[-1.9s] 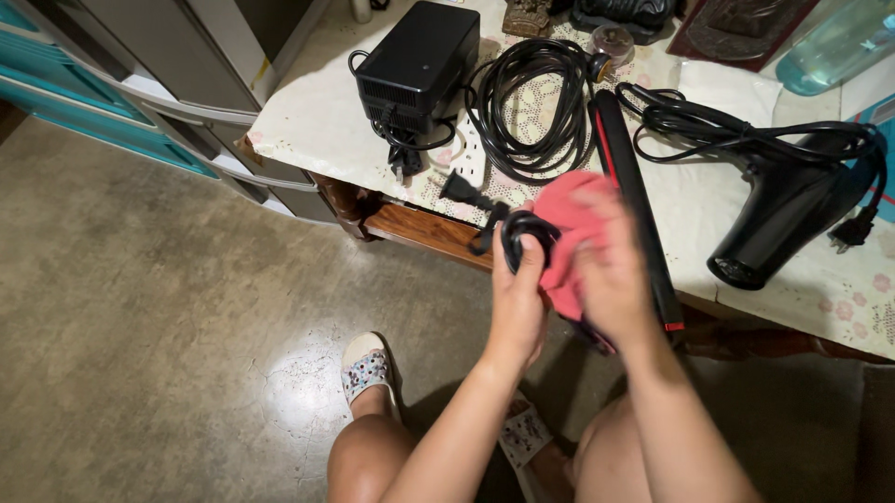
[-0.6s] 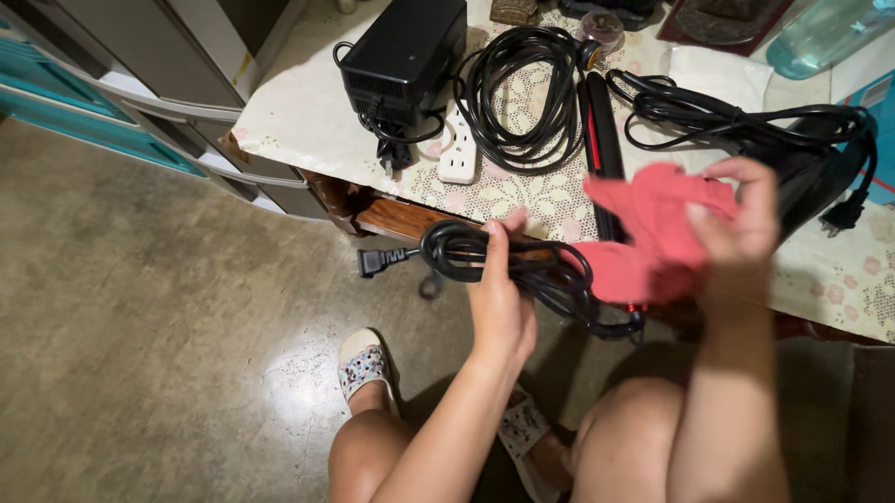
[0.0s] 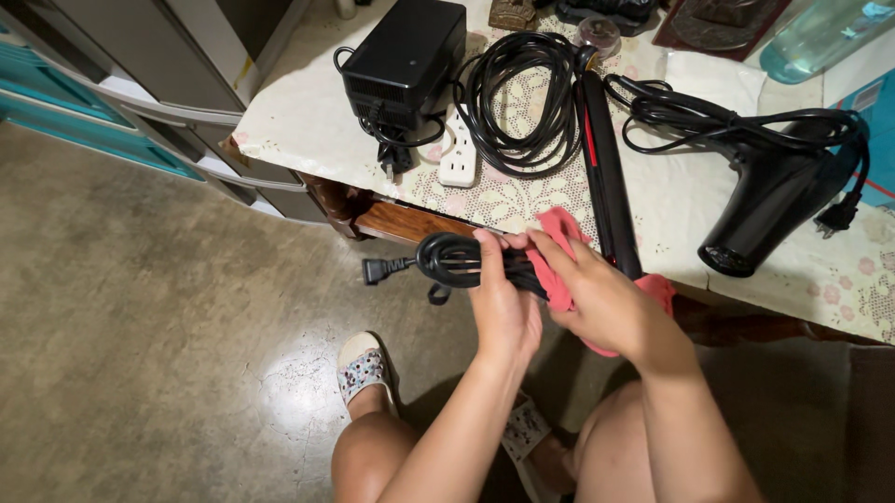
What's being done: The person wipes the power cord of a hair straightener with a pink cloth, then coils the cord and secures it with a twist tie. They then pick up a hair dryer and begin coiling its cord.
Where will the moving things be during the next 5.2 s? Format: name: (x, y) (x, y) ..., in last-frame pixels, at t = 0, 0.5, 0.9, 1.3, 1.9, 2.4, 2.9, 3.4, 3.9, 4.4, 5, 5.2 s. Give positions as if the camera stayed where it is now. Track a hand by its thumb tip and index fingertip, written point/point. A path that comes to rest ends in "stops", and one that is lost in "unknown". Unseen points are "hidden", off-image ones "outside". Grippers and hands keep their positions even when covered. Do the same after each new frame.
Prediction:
pink cloth: (566, 258) (595, 279) (594, 257) (603, 260) (601, 266) (653, 241) (564, 236) (543, 185) (592, 233) (593, 232) (582, 245) (582, 252)
bundled black straightener cord: (496, 265) (493, 261) (513, 267) (522, 273) (527, 277) (530, 263) (530, 259) (527, 247) (560, 238) (553, 242) stops
left hand: (477, 236)/(502, 245) (475, 233)/(502, 243) (528, 241)/(541, 250) (540, 253)/(556, 262) (542, 253)/(557, 261) (525, 237)/(542, 243) (534, 233)/(544, 235) (558, 243)/(552, 209) (564, 253)/(567, 215) (573, 257)/(575, 227) (578, 258)/(582, 235) (564, 269)/(575, 228)
right hand: (550, 311)/(538, 223) (579, 282)/(582, 258) (579, 284)/(574, 221) (587, 264)/(586, 239) (594, 261)/(584, 240) (645, 203)/(653, 179) (578, 262)/(563, 224) (565, 264)/(555, 207) (577, 225)/(581, 201) (587, 208)/(590, 198) (574, 229)/(581, 201) (580, 228)/(584, 199)

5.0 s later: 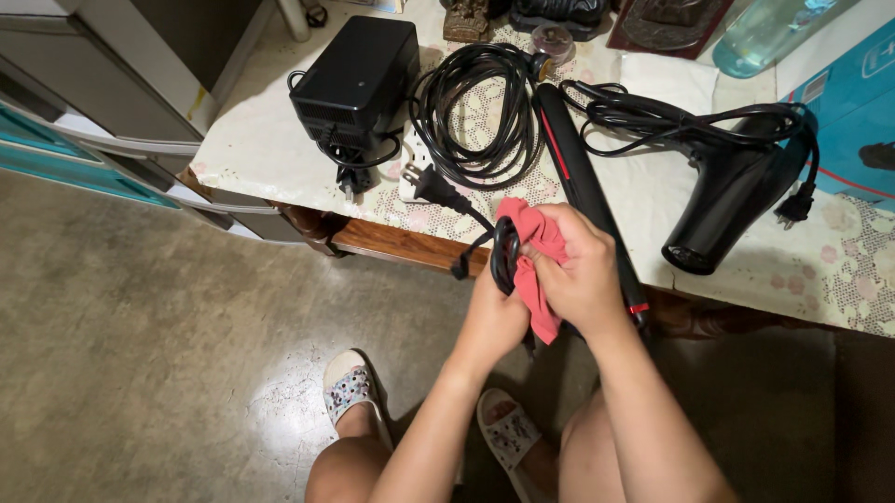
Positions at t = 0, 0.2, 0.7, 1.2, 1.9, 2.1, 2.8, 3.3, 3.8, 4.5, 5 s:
pink cloth: (537, 258) (537, 267) (540, 284) (602, 219) (607, 205) stops
bundled black straightener cord: (506, 258) (508, 261) (476, 259) (510, 264) (513, 268) (505, 255) (564, 260) (560, 248) (508, 283) (512, 290) (509, 293)
left hand: (539, 271)/(541, 247) (526, 282)/(533, 241) (513, 251)/(514, 245) (538, 263)/(531, 259) (549, 266)/(530, 253) (548, 274)/(510, 233) (477, 243)/(476, 219) (545, 299)/(530, 243) (515, 260)/(503, 251) (521, 269)/(504, 256) (513, 270)/(498, 249)
right hand: (529, 243)/(532, 215) (535, 242)/(535, 213) (536, 248)/(524, 234) (646, 184)/(648, 163) (520, 308)/(499, 266) (515, 290)/(499, 274) (541, 284)/(538, 304) (533, 281)/(525, 277) (509, 311)/(496, 277) (528, 266)/(524, 263) (534, 267)/(526, 254)

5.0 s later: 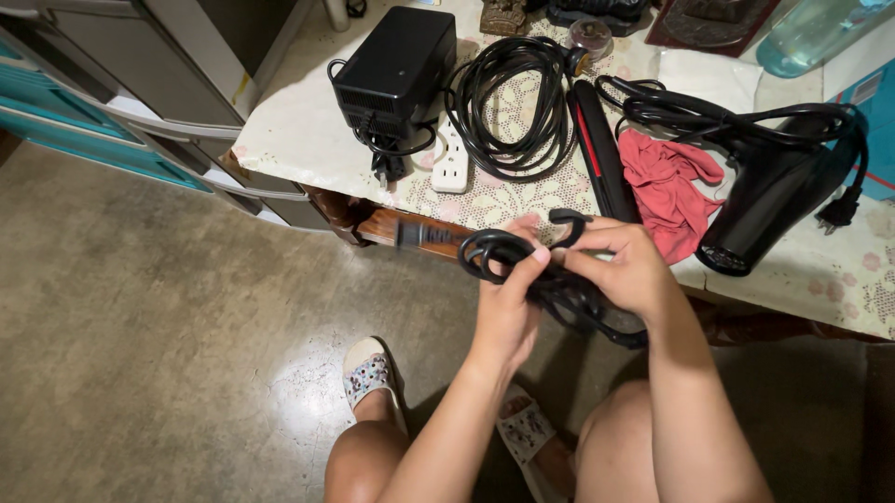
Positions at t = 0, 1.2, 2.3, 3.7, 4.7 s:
bundled black straightener cord: (538, 279) (527, 273) (514, 258) (509, 250) (540, 244)
left hand: (545, 255)/(531, 234) (542, 250)/(534, 251) (499, 233)/(498, 228) (488, 220)/(490, 219) (563, 274)/(551, 248)
right hand: (564, 256)/(556, 243) (596, 212)/(621, 199) (666, 224)/(652, 234) (636, 245)/(679, 175) (567, 274)/(547, 243)

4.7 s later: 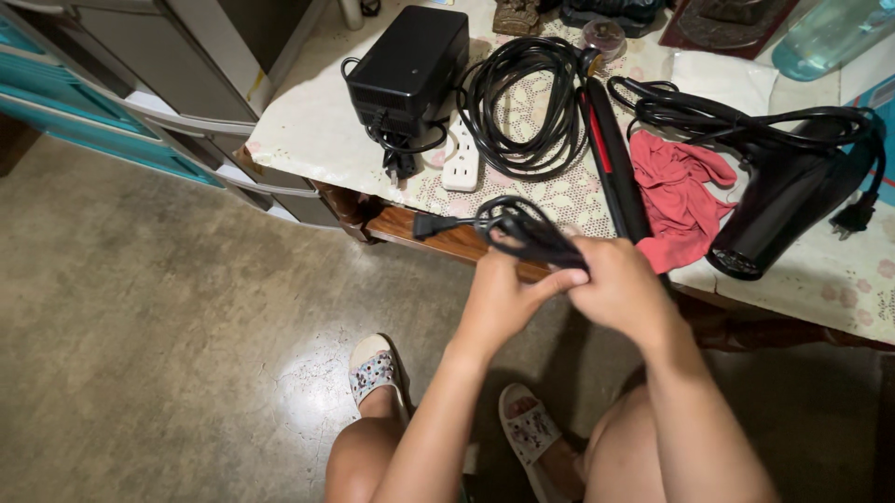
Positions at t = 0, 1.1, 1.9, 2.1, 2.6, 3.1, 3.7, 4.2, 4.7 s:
bundled black straightener cord: (545, 242) (528, 225) (551, 228) (551, 230) (549, 233) (548, 235) (545, 238) (537, 235) (531, 233)
left hand: (568, 272)/(556, 246) (564, 287)/(570, 282) (520, 278)/(510, 260) (535, 257)/(532, 247) (530, 253)/(540, 251) (539, 264)/(551, 261) (521, 278)/(522, 256) (532, 285)/(532, 277) (535, 297)/(545, 289)
right hand: (572, 272)/(552, 241) (546, 250)/(554, 260) (538, 254)/(546, 250) (542, 255)/(545, 262) (544, 264)/(546, 266) (540, 264)/(547, 273) (543, 280)/(551, 266) (558, 249)/(562, 248) (560, 229)/(564, 237)

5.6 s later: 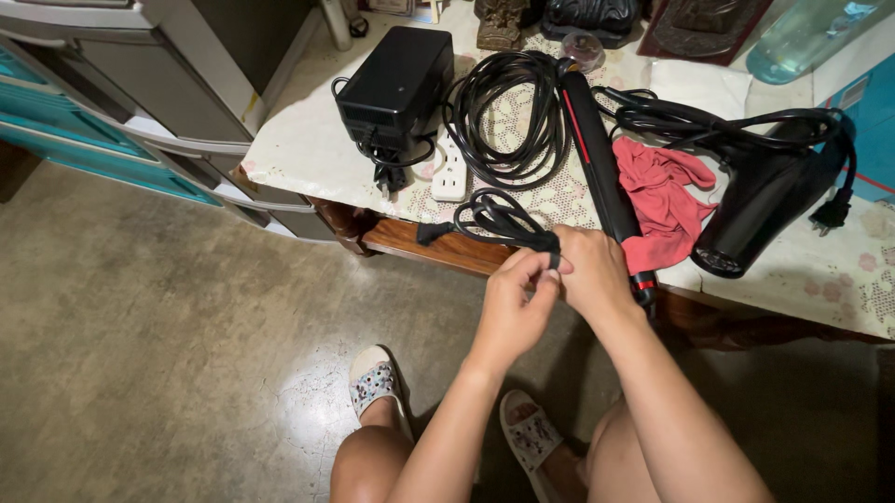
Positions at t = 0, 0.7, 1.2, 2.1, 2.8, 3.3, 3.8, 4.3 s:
bundled black straightener cord: (523, 231) (506, 237) (505, 254) (503, 259) (527, 255) (537, 263) (516, 257) (515, 241)
left hand: (552, 273)/(565, 266) (541, 249)/(538, 274) (536, 251)/(518, 236) (510, 235)/(515, 225) (544, 238)/(509, 199) (563, 249)/(496, 191) (534, 238)/(479, 201) (524, 230)/(532, 226)
right hand: (552, 260)/(558, 249) (544, 249)/(552, 253) (535, 283)/(539, 247) (551, 291)/(539, 288) (576, 238)/(572, 231) (566, 236)/(564, 230) (546, 291)/(547, 250) (557, 264)/(570, 222)

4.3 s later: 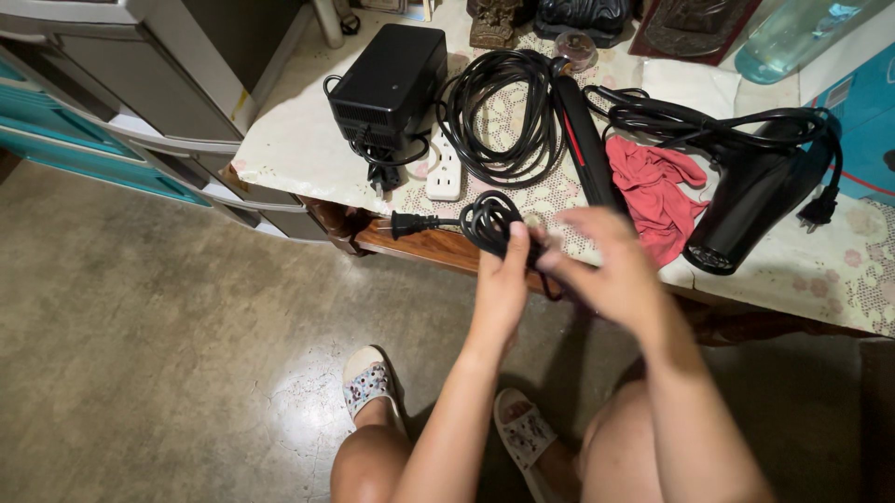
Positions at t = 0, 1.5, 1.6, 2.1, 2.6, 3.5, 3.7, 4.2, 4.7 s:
pink cloth: (654, 193) (654, 193) (654, 193) (654, 193) (722, 192) (773, 227) (769, 190) stops
black and red hair straightener: (594, 175) (614, 164) (613, 165) (625, 159) (682, 148) (736, 178) (721, 160) stops
bundled black straightener cord: (510, 238) (661, 189) (668, 192) (703, 191) (759, 179) (809, 224) (811, 169) stops
black hair dryer: (761, 189) (761, 189) (765, 186) (796, 189) (846, 198) (830, 187) (764, 161) (578, 167) (563, 161)
left hand: (518, 227)/(525, 223) (632, 188)/(596, 128) (639, 209)/(601, 147) (640, 204)/(606, 165) (706, 178)/(668, 143) (721, 191)/(696, 153) (577, 186)/(541, 142) (438, 253)/(442, 242) (451, 276)/(461, 272)
right hand: (551, 260)/(564, 219) (707, 195)/(737, 178) (732, 188)/(823, 169) (766, 221)/(884, 201) (841, 237)/outside (821, 242)/outside (769, 241)/(874, 162) (638, 255)/(651, 159) (647, 208)/(663, 161)

